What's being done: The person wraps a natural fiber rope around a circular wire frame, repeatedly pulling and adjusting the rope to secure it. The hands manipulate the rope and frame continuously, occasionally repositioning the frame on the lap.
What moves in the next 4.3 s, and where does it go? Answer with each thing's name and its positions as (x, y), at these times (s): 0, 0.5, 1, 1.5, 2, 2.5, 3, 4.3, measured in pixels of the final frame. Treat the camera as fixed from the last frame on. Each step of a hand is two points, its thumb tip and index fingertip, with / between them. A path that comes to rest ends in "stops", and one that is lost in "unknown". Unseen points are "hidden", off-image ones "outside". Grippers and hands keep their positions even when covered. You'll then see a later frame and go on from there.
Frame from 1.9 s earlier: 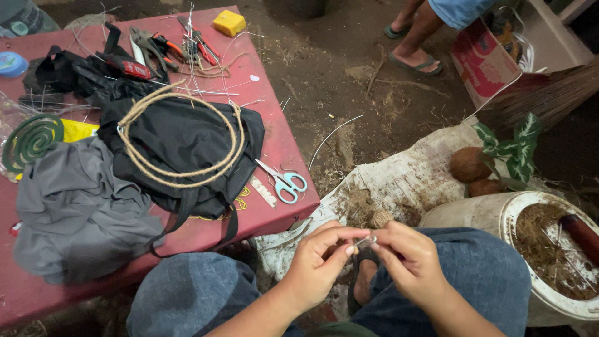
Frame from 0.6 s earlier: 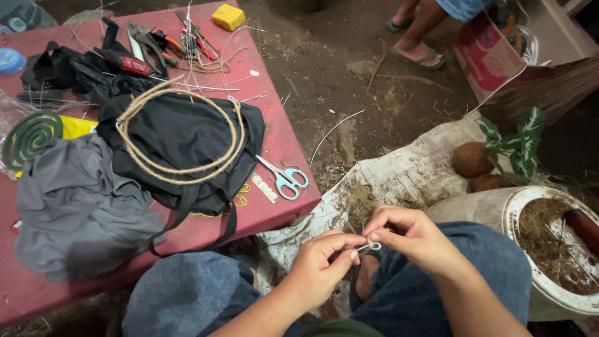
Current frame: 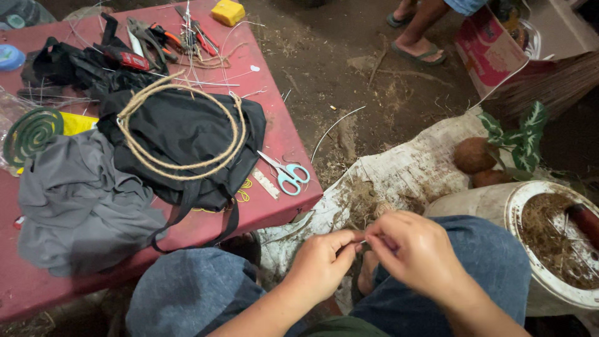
metal wire with looped end: (360, 242) (358, 244) (353, 233) (351, 230) (352, 234) (366, 254) (372, 275) (369, 259)
jute twine strand from ball: (361, 234) (359, 233) (353, 236) (359, 236) (355, 233) (366, 241) (355, 259) (355, 245)
left hand: (357, 248)/(363, 238) (356, 248)/(359, 241) (343, 238)/(349, 234) (340, 233)/(341, 231) (345, 239)/(344, 242) (362, 257)/(360, 258) (366, 287)/(365, 279) (362, 260)/(358, 259)
right hand: (369, 240)/(375, 238) (366, 238)/(371, 234) (362, 250)/(357, 241) (368, 244)/(371, 246) (355, 245)/(356, 248) (362, 253)/(361, 251) (360, 259)/(357, 258) (373, 251)/(377, 247)

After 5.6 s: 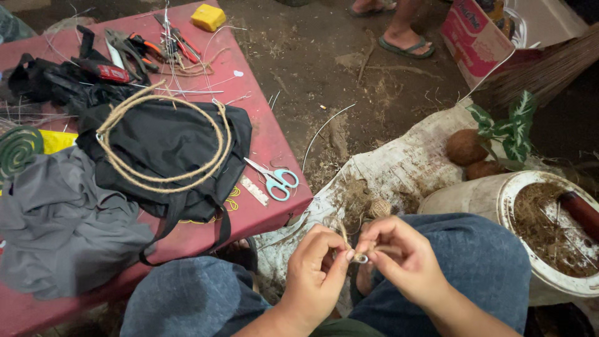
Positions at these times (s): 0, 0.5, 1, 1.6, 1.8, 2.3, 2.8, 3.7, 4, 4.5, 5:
metal wire with looped end: (357, 257) (359, 254) (361, 264) (358, 256) (363, 262) (335, 244) (352, 256) (346, 257) (338, 253) (363, 272) (353, 260)
jute twine strand from ball: (345, 238) (349, 237) (355, 243) (353, 245) (360, 248) (344, 258) (355, 239) (343, 242) (340, 241) (363, 252) (342, 274)
left hand: (349, 251)/(343, 250) (353, 254)/(345, 251) (358, 268)/(354, 263) (350, 267)/(353, 261) (354, 269)/(357, 264) (331, 250)/(329, 246) (350, 263)/(343, 255) (336, 264)/(329, 253) (330, 256)/(323, 246) (354, 278)/(349, 263) (342, 260)/(336, 254)
right hand: (370, 257)/(371, 247) (371, 259)/(373, 254) (370, 261)/(373, 257) (377, 249)/(362, 233) (364, 245)/(351, 238) (358, 278)/(370, 280) (349, 234)/(345, 238) (348, 298)/(355, 293) (352, 273)/(355, 272) (352, 244)/(352, 243) (343, 268)/(352, 262)

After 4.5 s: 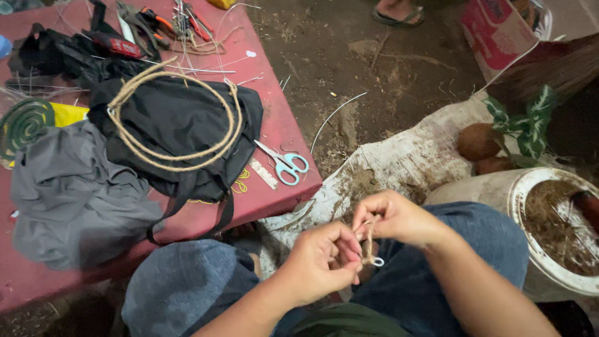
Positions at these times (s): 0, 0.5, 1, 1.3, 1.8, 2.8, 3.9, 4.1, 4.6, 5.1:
metal wire with looped end: (369, 261) (360, 248) (351, 236) (364, 257) (342, 227) (355, 252) (339, 235) (336, 232) (347, 242) (358, 253)
jute twine strand from ball: (369, 242) (348, 262) (351, 225) (363, 244) (340, 223) (354, 239) (337, 238) (333, 238) (340, 238) (345, 239)
left hand: (359, 266)/(355, 251) (347, 249)/(342, 242) (339, 245)/(333, 242) (354, 262)/(348, 266) (332, 232)/(328, 233) (339, 263)/(341, 256) (334, 258)/(331, 254) (327, 244)/(320, 243) (341, 255)/(336, 253) (343, 261)/(338, 258)
right hand: (358, 233)/(358, 232) (349, 256)/(359, 251) (356, 248)/(361, 251) (352, 232)/(354, 234) (349, 240)/(351, 241) (345, 223)/(347, 226) (342, 256)/(346, 249) (337, 258)/(345, 257) (351, 248)/(361, 247) (344, 222)/(347, 226)

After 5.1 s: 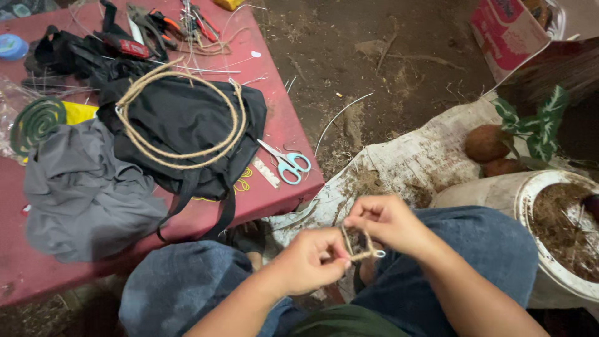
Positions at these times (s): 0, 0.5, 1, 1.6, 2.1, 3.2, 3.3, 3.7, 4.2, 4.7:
metal wire with looped end: (362, 256) (351, 230) (353, 239) (355, 250) (350, 227) (360, 261) (360, 262) (350, 231) (356, 252) (363, 273)
jute twine strand from ball: (350, 242) (351, 223) (358, 229) (367, 235) (343, 243) (343, 242) (350, 246) (342, 244) (360, 253) (378, 263)
left hand: (347, 263)/(342, 260) (337, 241)/(331, 239) (351, 256)/(349, 251) (342, 261)/(340, 257) (336, 242)/(331, 243) (342, 271)/(337, 268) (343, 273)/(338, 268) (337, 242)/(330, 242) (344, 259)/(338, 253) (347, 279)/(344, 274)
right hand: (349, 224)/(352, 228) (350, 249)/(358, 259) (359, 239)/(367, 237) (348, 238)/(348, 241) (345, 269)/(353, 267) (346, 230)/(347, 235) (351, 227)/(353, 229) (346, 262)/(352, 263) (355, 260)/(362, 256) (346, 247)/(351, 249)

